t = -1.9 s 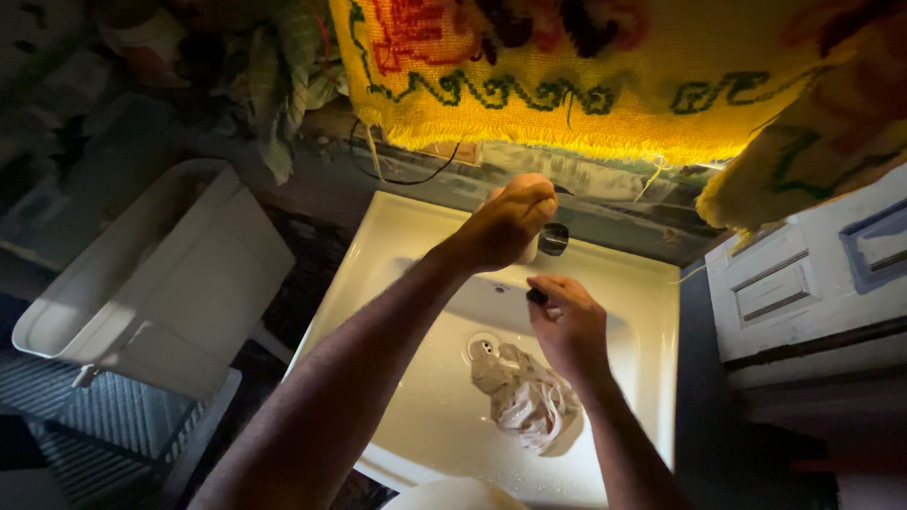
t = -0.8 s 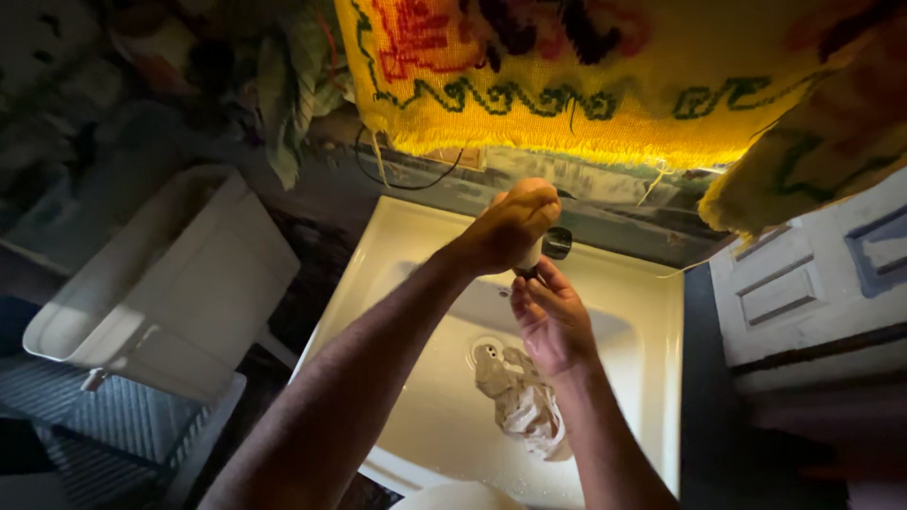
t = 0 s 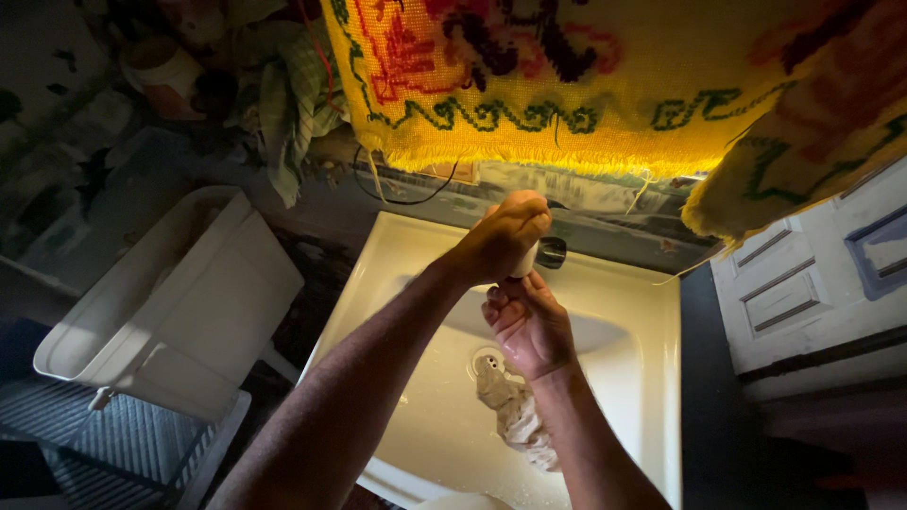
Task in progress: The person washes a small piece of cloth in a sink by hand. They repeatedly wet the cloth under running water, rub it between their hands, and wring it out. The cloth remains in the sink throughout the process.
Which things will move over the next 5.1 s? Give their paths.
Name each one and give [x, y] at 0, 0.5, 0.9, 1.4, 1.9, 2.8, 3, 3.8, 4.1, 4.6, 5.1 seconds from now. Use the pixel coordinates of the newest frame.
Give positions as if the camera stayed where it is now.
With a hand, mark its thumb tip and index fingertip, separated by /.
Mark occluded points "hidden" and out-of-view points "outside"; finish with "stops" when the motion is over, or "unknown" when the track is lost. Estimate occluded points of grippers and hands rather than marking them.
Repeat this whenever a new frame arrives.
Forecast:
left hand: [543, 233]/[545, 229] [542, 226]/[542, 228] [546, 229]/[549, 226] [545, 240]/[548, 229] [505, 286]/[504, 255] [503, 287]/[503, 255] [501, 293]/[502, 255] [516, 285]/[505, 256] [517, 284]/[507, 254] [513, 275]/[523, 237] [501, 255]/[523, 249]
right hand: [522, 278]/[511, 262] [530, 271]/[509, 266] [524, 265]/[504, 270] [538, 261]/[520, 278] [538, 267]/[518, 267] [529, 268]/[505, 263] [522, 262]/[500, 261] [533, 270]/[497, 257] [532, 277]/[510, 258] [521, 285]/[515, 260] [525, 299]/[536, 274]

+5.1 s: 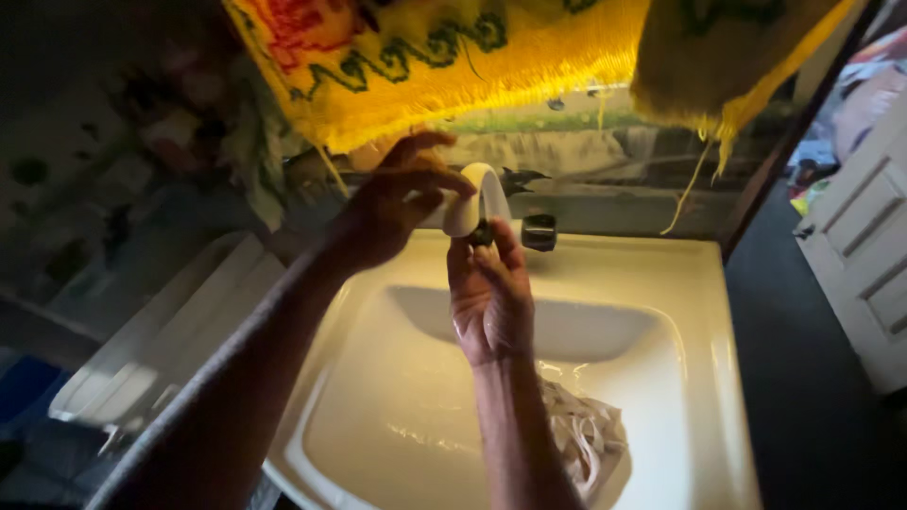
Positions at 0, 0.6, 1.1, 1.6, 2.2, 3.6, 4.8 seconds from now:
small black faucet aerator: [480, 234] [465, 233] [461, 235] [462, 237] [464, 237] [469, 241] [459, 242]
left hand: [439, 202]/[462, 189] [463, 192]/[482, 176] [456, 197]/[477, 183] [456, 198]/[477, 186] [442, 242]/[451, 216] [447, 277]/[454, 222] [445, 207]/[458, 173]
right hand: [481, 255]/[494, 226] [468, 246]/[482, 220] [464, 246]/[475, 216] [468, 247]/[472, 215] [461, 246]/[475, 224] [496, 225]/[459, 227] [490, 219]/[452, 211]

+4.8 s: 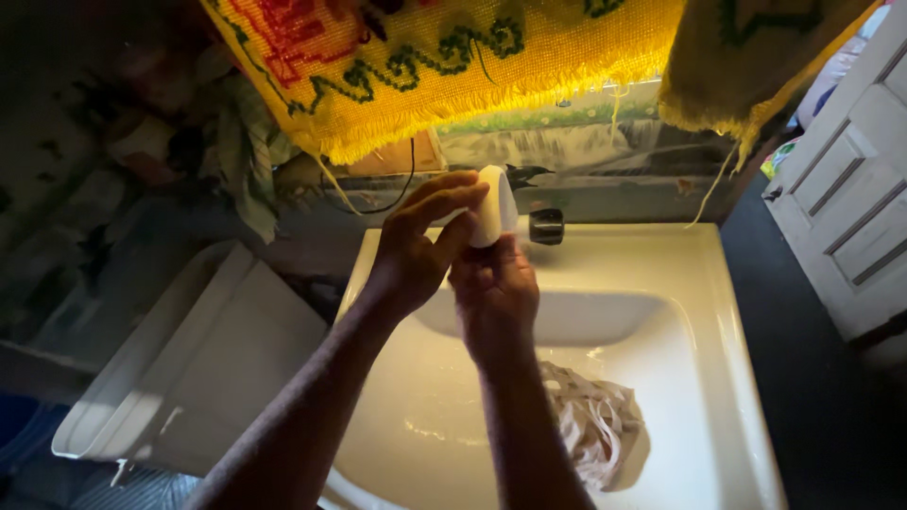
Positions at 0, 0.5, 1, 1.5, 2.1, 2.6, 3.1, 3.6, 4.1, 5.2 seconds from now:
left hand: [469, 222]/[480, 189] [467, 216]/[479, 185] [471, 203]/[479, 171] [512, 158]/[521, 167] [516, 136]/[513, 162] [516, 151]/[512, 162] [504, 129]/[504, 168] [508, 129]/[507, 166] [510, 134]/[510, 168] [502, 150]/[506, 169]
right hand: [510, 229]/[474, 224] [516, 221]/[469, 241] [497, 214]/[473, 229] [495, 203]/[486, 237] [518, 228]/[490, 231] [521, 230]/[483, 231] [514, 216]/[492, 255] [485, 205]/[476, 246] [484, 228]/[475, 240] [465, 240]/[468, 239]

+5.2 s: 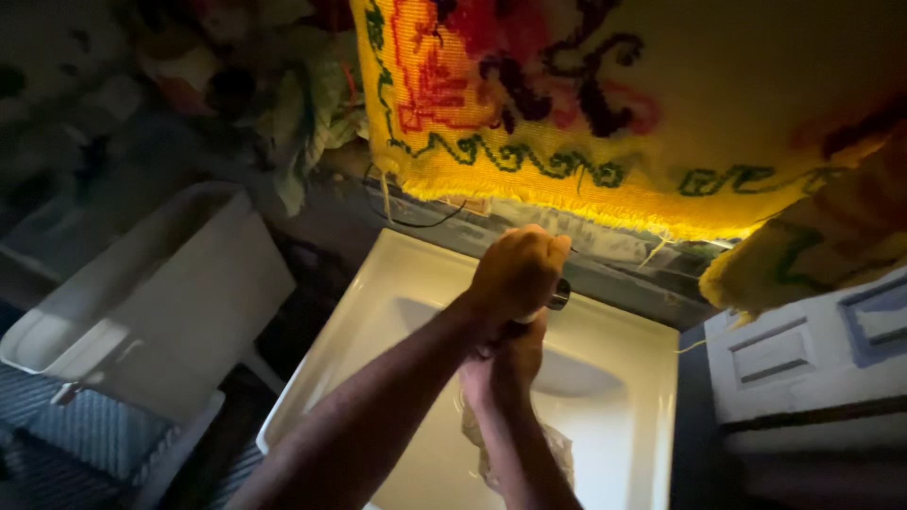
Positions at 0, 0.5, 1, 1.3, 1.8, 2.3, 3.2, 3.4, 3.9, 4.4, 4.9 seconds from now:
left hand: [560, 251]/[552, 260] [562, 242]/[548, 264] [561, 239]/[547, 260] [568, 251]/[560, 251] [562, 238]/[549, 258] [557, 262]/[558, 250] [454, 365]/[462, 373] [462, 376]/[467, 383] [461, 383]/[467, 390] [461, 381]/[470, 384] [454, 383]/[463, 390]
right hand: [505, 311]/[509, 312] [531, 295]/[513, 320] [528, 289]/[519, 323] [534, 312]/[518, 308] [522, 294]/[519, 328] [571, 279]/[555, 297] [554, 309]/[558, 280] [552, 306]/[559, 281] [560, 288]/[552, 283] [489, 341]/[485, 330] [514, 379]/[508, 374]

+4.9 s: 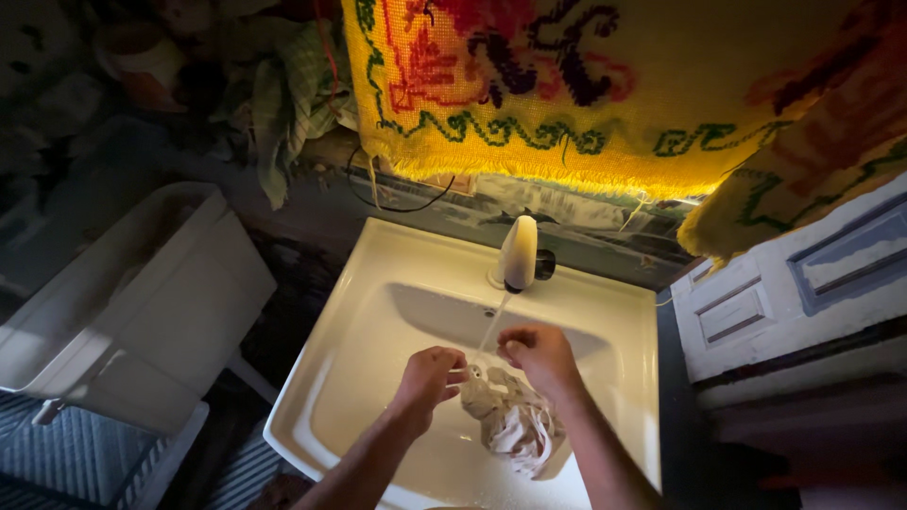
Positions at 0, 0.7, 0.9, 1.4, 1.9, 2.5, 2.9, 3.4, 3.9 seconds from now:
left hand: [454, 355]/[463, 361] [444, 375]/[451, 378] [443, 375]/[449, 379] [438, 380]/[444, 386] [437, 382]/[442, 389] [433, 383]/[439, 389] [431, 384]/[437, 389] [429, 389]/[434, 393] [428, 393]/[434, 397]
right hand: [509, 346]/[503, 342] [502, 355]/[496, 353] [504, 356]/[497, 351] [503, 358]/[497, 355] [508, 353]/[501, 340] [547, 336]/[517, 306] [543, 347]/[513, 302] [529, 359]/[528, 365] [522, 369]/[518, 368]

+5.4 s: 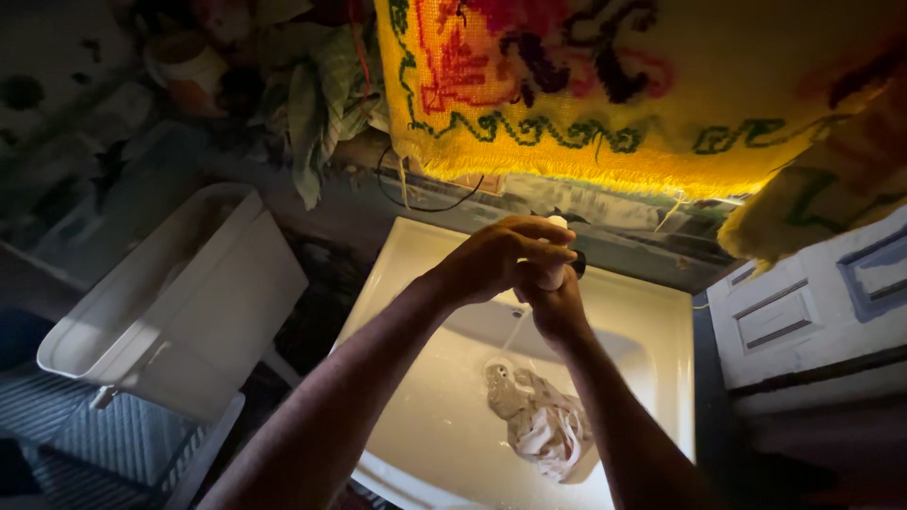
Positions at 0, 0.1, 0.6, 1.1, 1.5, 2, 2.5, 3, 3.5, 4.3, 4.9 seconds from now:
left hand: [554, 258]/[567, 243] [557, 267]/[571, 249] [551, 273]/[569, 259] stops
right hand: [519, 275]/[520, 278] [522, 269]/[521, 273] [528, 261]/[534, 258] [555, 296]/[541, 272] [564, 298]/[541, 276] [579, 287]/[570, 284] [543, 308]/[502, 277] [516, 284]/[519, 262] [516, 281]/[516, 261] [555, 305]/[527, 279] [553, 293]/[541, 270]

